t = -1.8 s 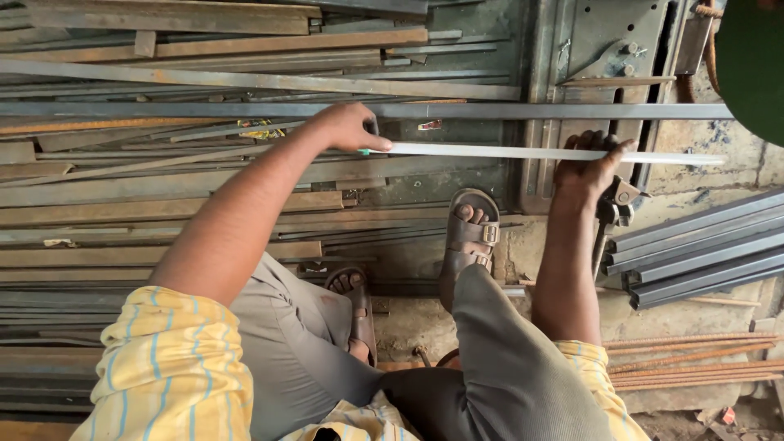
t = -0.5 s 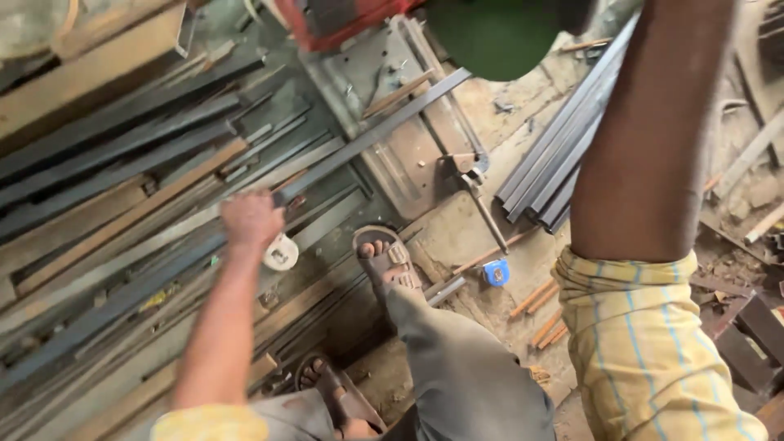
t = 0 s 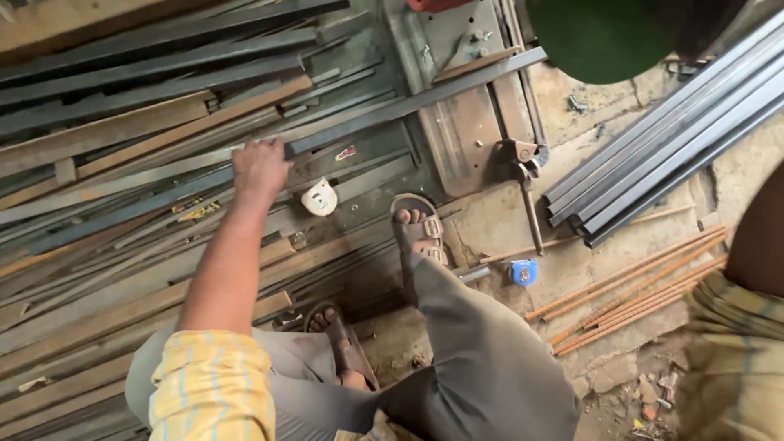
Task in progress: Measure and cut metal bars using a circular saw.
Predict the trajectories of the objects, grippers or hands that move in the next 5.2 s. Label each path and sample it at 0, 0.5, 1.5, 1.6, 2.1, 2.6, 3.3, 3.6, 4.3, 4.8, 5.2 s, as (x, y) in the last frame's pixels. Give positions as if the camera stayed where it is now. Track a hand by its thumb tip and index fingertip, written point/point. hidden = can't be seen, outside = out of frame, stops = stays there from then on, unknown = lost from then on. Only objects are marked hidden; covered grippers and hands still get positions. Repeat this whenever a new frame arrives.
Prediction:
red chop saw: hidden (556, 36) (539, 54) (539, 54) (549, 26) (548, 33) (547, 46) (548, 49) (570, 18) (599, 8) (579, 3)
long grey square steel tube: (276, 154) (278, 152) (277, 143) (277, 142) (271, 142) (270, 148) (268, 145) (268, 145) (262, 137) (267, 140) (263, 145)
left hand: (298, 165)/(283, 143) (298, 155)/(288, 144) (296, 148)/(288, 137) (295, 148)/(287, 136) (285, 154)/(273, 133) (292, 152)/(274, 136) (290, 153)/(272, 135) (287, 153)/(273, 138) (276, 149)/(264, 135) (278, 150)/(270, 130) (277, 157)/(267, 138)

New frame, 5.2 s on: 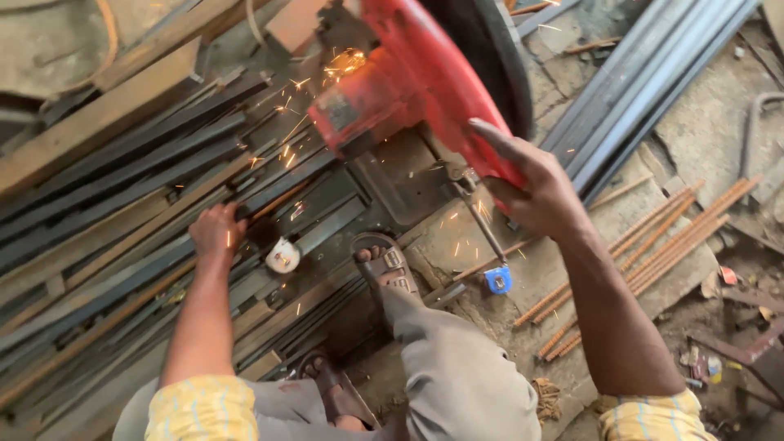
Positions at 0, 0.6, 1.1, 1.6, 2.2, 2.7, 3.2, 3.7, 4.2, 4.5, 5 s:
red chop saw: (423, 80) (371, 128) (389, 71) (401, 32) (360, 19) (360, 19) (360, 19) hidden hidden hidden hidden
long grey square steel tube: (230, 216) (209, 253) (166, 292) (176, 264) (175, 230) (86, 295) (37, 421) stops
short grey square steel tube: hidden hidden hidden (474, 72) (461, 71) (547, 117) (541, 156) hidden hidden hidden hidden
dark square steel tube: (122, 198) (122, 198) (122, 198) (122, 198) (122, 198) (122, 198) (122, 198) (122, 198) (91, 269) (100, 264) (79, 304)
left hand: (246, 224)/(234, 209) (275, 221)/(272, 218) (275, 219)/(260, 210) (251, 187)/(258, 197) (253, 226)/(234, 214) (180, 277)/(158, 254) (157, 220)/(130, 202) (203, 199)/(182, 180) (184, 207)/(163, 176) (179, 203)/(163, 176) (201, 234)/(165, 209)
right hand: (489, 184)/(478, 122) (511, 186)/(519, 138) unknown

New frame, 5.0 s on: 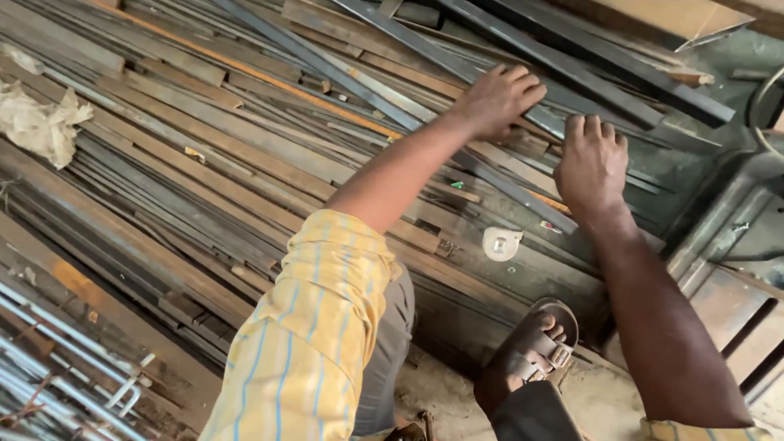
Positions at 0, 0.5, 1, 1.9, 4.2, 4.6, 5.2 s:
dark square steel tube: (466, 74) (435, 154) (294, 190) (246, 130) (143, 128) stops
dark square steel tube: (551, 59) (551, 59) (551, 59) (551, 59) (460, 201) (437, 230) (346, 176)
left hand: (518, 129)/(540, 84) (485, 166)/(508, 150) (397, 221)/(414, 199) (243, 129)/(253, 118) (469, 216)/(482, 187) (452, 250)/(458, 230) (322, 166)/(327, 156)
right hand: (571, 151)/(578, 128) (561, 226)/(581, 211) (474, 262)/(473, 231) (535, 271)/(564, 225) unknown

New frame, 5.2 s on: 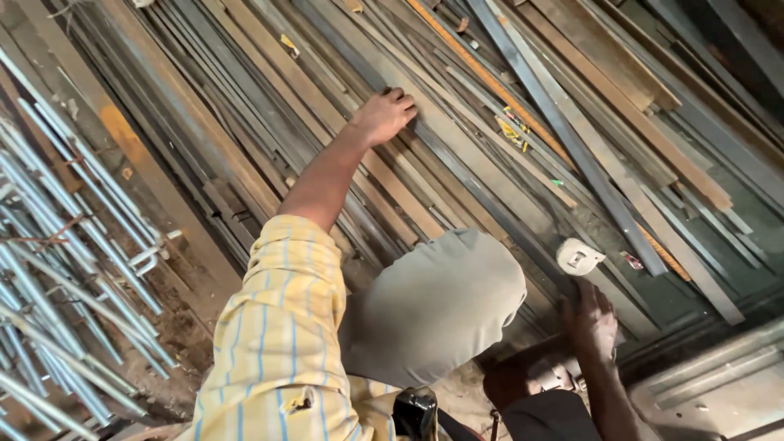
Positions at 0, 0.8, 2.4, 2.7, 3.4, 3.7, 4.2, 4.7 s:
white and green tape measure: (578, 256) (578, 256) (656, 282) (698, 323) (361, 82) (224, 52) (198, 54) (279, 89)
dark square steel tube: (429, 141) (404, 122) (387, 127) stops
left hand: (400, 120)/(408, 110) (387, 98)/(385, 92) (532, 139)/(524, 118) (173, 70)/(168, 68) (251, 157)/(213, 168) (244, 172)/(213, 186) (245, 172)/(216, 184) (247, 162)/(218, 175)
right hand: (563, 298)/(577, 278) (599, 285)/(601, 280) (633, 285)/(662, 269) (705, 333)/(700, 295) (331, 93)/(330, 74) (197, 61)/(196, 47) (171, 65)/(169, 51) (257, 100)/(253, 66)

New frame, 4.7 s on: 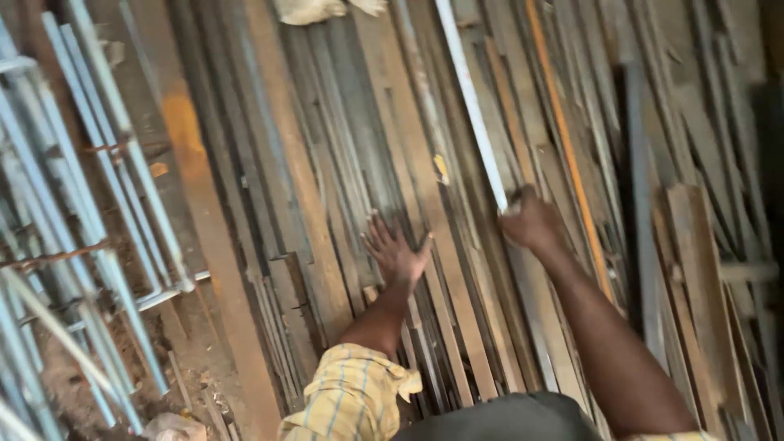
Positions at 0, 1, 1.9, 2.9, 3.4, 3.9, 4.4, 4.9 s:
white and green tape measure: (511, 211) outside outside outside outside outside outside outside
dark square steel tube: (527, 300) (543, 253) (552, 287) (551, 306) (543, 276) (539, 272) (551, 286) (564, 306)
left hand: (431, 237)/(392, 216) outside outside outside outside outside outside outside
right hand: (507, 223)/(526, 193) outside outside outside outside outside outside outside

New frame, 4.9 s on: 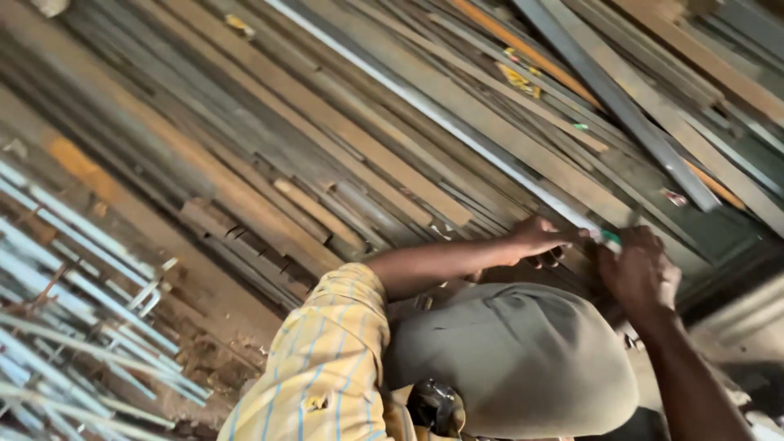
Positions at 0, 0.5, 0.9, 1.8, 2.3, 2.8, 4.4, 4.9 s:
white and green tape measure: (611, 240) (620, 241) (592, 228) (643, 242) (756, 329) outside hidden outside
long grey square steel tube: (612, 98) (612, 98) (612, 98) (612, 98) (612, 98) (706, 101) outside outside
dark square steel tube: (423, 110) (400, 93) (591, 181) (591, 181) (591, 181) (591, 181) (756, 243) (772, 199)
left hand: (578, 227)/(560, 245) (366, 51)/(384, 48) (322, 8)/(337, 2) (455, 18)/(469, 28) (656, 181)/(671, 150) (642, 115)/(669, 96) (627, 185)/(666, 169) (666, 146)/(675, 121)
right hand: (603, 249)/(619, 234) (606, 244)/(625, 229) (584, 234)/(595, 213) (637, 251)/(650, 238) (732, 326)/(750, 316) (770, 372)/outside outside unknown

